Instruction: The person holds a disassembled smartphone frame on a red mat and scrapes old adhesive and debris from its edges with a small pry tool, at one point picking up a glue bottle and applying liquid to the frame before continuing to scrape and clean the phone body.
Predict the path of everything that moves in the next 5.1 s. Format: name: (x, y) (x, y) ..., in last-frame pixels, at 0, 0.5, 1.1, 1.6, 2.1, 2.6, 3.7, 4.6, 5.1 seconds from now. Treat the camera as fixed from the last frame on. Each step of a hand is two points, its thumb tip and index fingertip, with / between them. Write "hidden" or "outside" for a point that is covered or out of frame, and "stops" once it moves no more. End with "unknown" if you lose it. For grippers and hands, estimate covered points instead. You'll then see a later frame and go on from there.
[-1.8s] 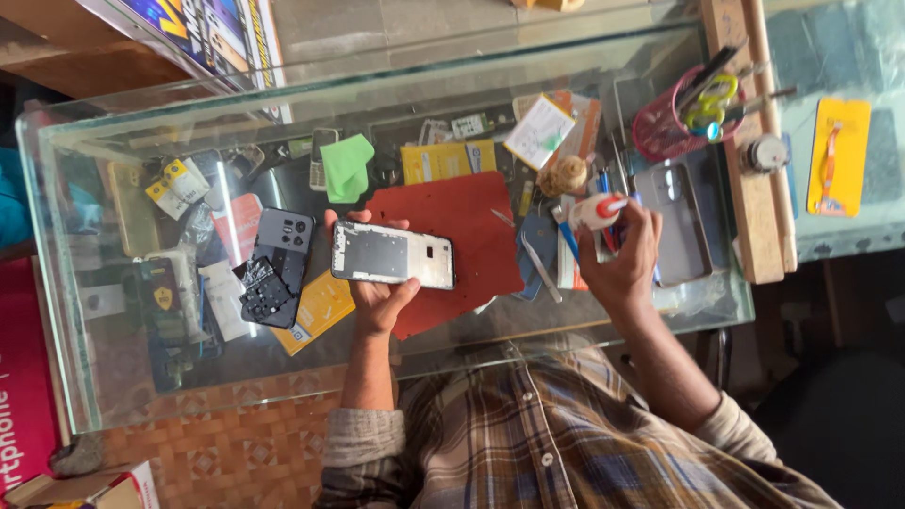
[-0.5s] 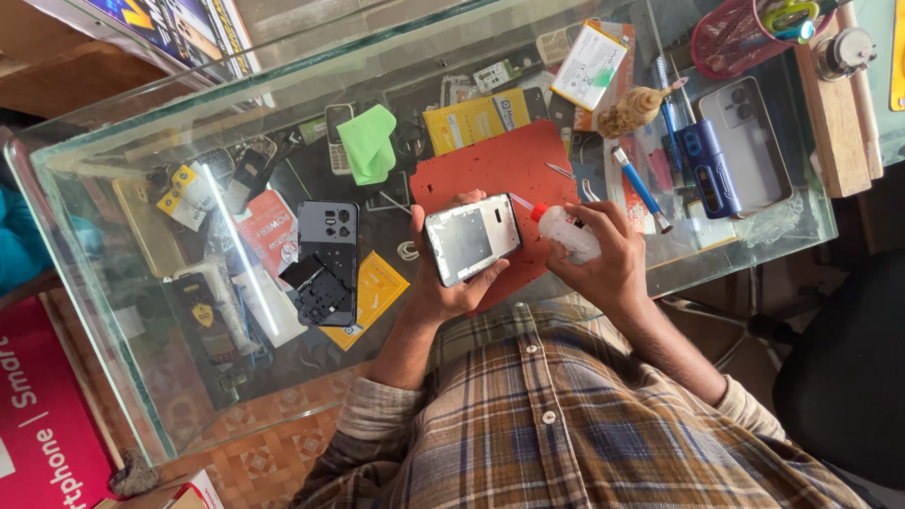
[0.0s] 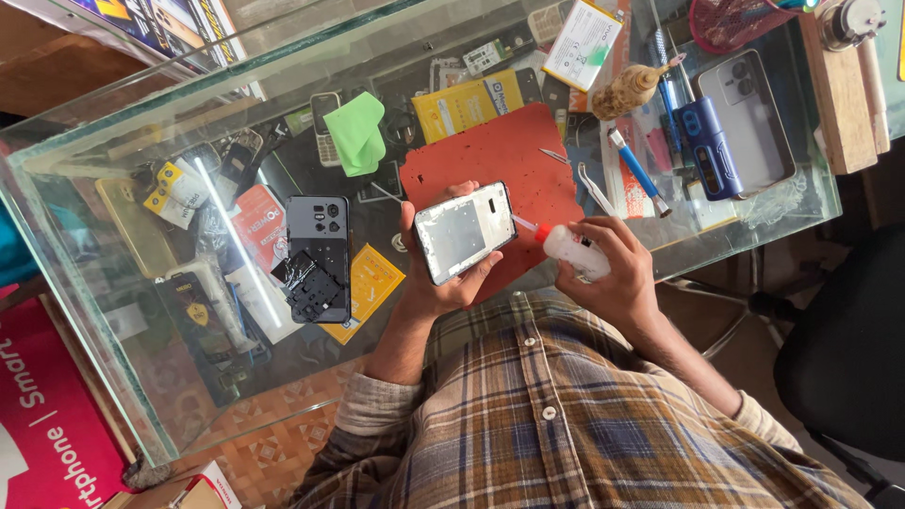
silver smartphone frame: (465, 232) (462, 230) (458, 239) (458, 236) (461, 239) (458, 238) (467, 243) (465, 252) (465, 251)
white glue bottle with red cap: (574, 252) (583, 261) (674, 115) (678, 103) stops
metal tweezers: (597, 192) (597, 192) (597, 192) (597, 192) (602, 187) (548, 204) (542, 238) hidden hidden
left hand: (495, 255)/(406, 200) (494, 253)/(400, 199) (499, 259)/(417, 183) (497, 255)/(414, 180) (505, 256)/(440, 185) (504, 255)/(476, 193) (510, 262)/(462, 190) (514, 256)/(462, 213) (513, 256)/(459, 214)
right hand: (565, 262)/(575, 226) (575, 270)/(587, 235) (659, 130)/(708, 101) (658, 166)/(687, 154) (596, 196)/(597, 172) (537, 202)/(530, 190) (536, 239)/(530, 231) (539, 262)/(532, 244) (537, 256)/(527, 236)

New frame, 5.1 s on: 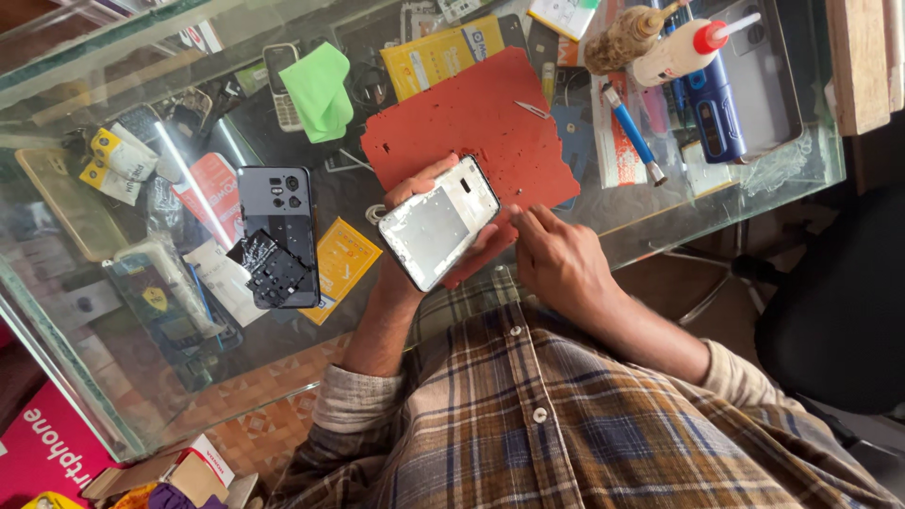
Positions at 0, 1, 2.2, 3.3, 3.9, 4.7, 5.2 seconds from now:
metal tweezers: hidden hidden (540, 226) hidden (533, 216) (524, 216) hidden
right hand: (518, 227)/(506, 205) (517, 220)/(504, 189) (528, 218)/(522, 205) (512, 200)/(496, 182) (523, 204)/(511, 191) (516, 201)/(503, 187) (512, 204)/(497, 179)

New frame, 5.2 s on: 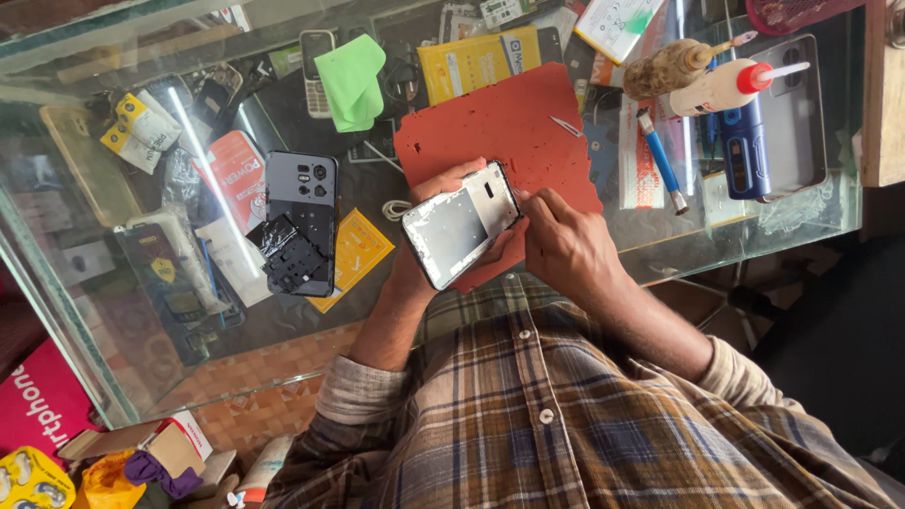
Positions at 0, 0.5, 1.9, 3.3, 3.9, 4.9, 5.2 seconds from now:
right hand: (530, 220)/(518, 195) (528, 221)/(516, 192) (522, 198)/(511, 178) (524, 192)/(510, 170) (528, 189)/(514, 174) stops

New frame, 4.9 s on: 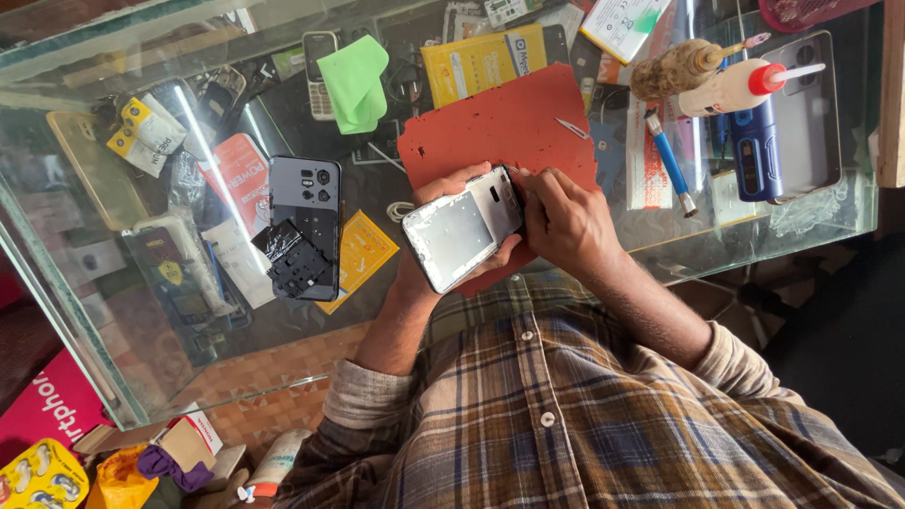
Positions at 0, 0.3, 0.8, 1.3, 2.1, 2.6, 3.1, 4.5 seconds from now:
left hand: (517, 244)/(464, 183) (516, 243)/(464, 185) (517, 246)/(470, 188) (516, 248)/(467, 193) (516, 245)/(465, 193) (513, 237)/(504, 186) (512, 238)/(498, 186) (517, 239)/(470, 200)
right hand: (532, 194)/(518, 176) (531, 198)/(520, 183) (531, 205)/(521, 187) (534, 213)/(526, 194) (537, 227)/(529, 205) (527, 195)/(516, 180) (531, 202)/(522, 184) (543, 238)/(537, 221)

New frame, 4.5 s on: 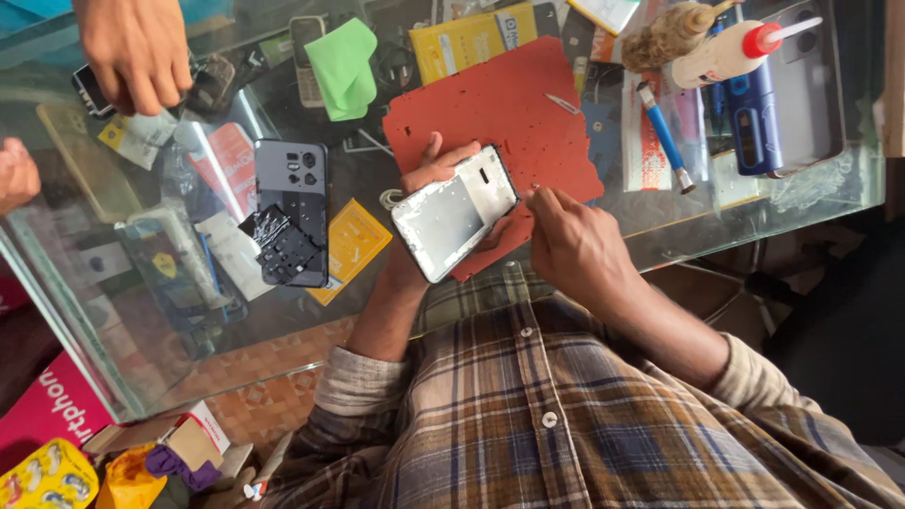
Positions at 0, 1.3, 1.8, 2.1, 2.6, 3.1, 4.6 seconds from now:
silver smartphone frame: (454, 213) (440, 185) (442, 189) (419, 185) (457, 163) (462, 177) (462, 172)
metal tweezers: hidden hidden hidden (535, 154) (546, 181) (504, 137) hidden
left hand: (509, 216)/(458, 175) (503, 205)/(478, 151) (503, 204)/(457, 144) (443, 188)/(407, 130) (458, 140)/(445, 128) (461, 137)/(445, 120) (457, 134)/(441, 121)
right hand: (537, 216)/(529, 198) (520, 161)/(508, 151) (525, 149)/(524, 144) (525, 150)/(527, 147) (534, 177)/(537, 163) (488, 127)/(486, 116) (535, 248)/(527, 237)

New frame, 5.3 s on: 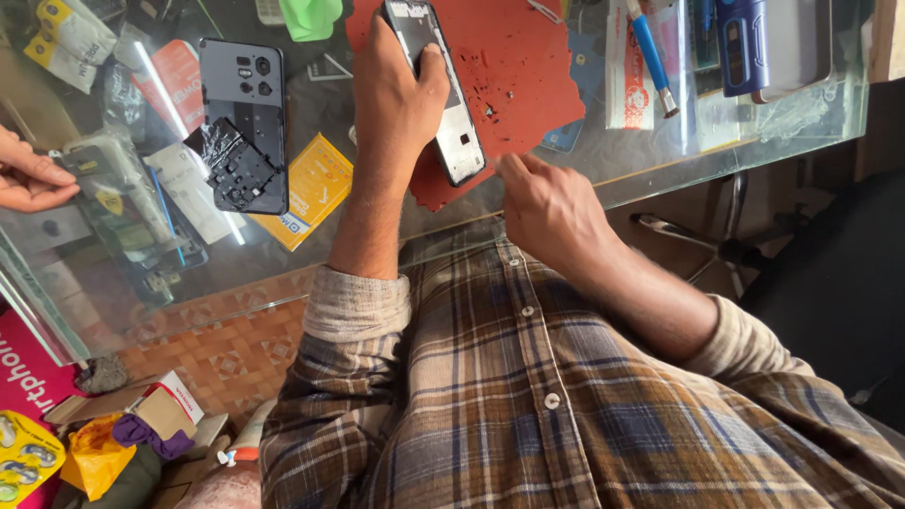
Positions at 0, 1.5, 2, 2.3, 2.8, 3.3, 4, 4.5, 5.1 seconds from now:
silver smartphone frame: (437, 92) (439, 95) (438, 96) (441, 94) (441, 96) (421, 78) (427, 107) (438, 110) (440, 108)
metal tweezers: hidden hidden hidden hidden (541, 176) (584, 73) (605, 39) stops
blue-handled pry tool: (651, 55) (651, 55) (651, 55) (651, 55) (651, 55) (651, 55) (650, 54) (503, 56) (465, 40)
left hand: (430, 46)/(413, 30) (434, 48)/(419, 27) (434, 50)/(416, 31) (436, 48)/(416, 35) (433, 47)/(417, 30) (412, 33)/outside (411, 47)/(399, 31) (422, 48)/(405, 31) (425, 42)/(409, 31)
right hand: (510, 180)/(500, 160) (454, 30)/(451, 18) (450, 37)/(452, 18) (494, 93)/(490, 87) (526, 170)/(524, 162) (587, 77)/(584, 51) (671, 56)/(683, 39) (519, 72)/(506, 10) (469, 56)/(442, 12)

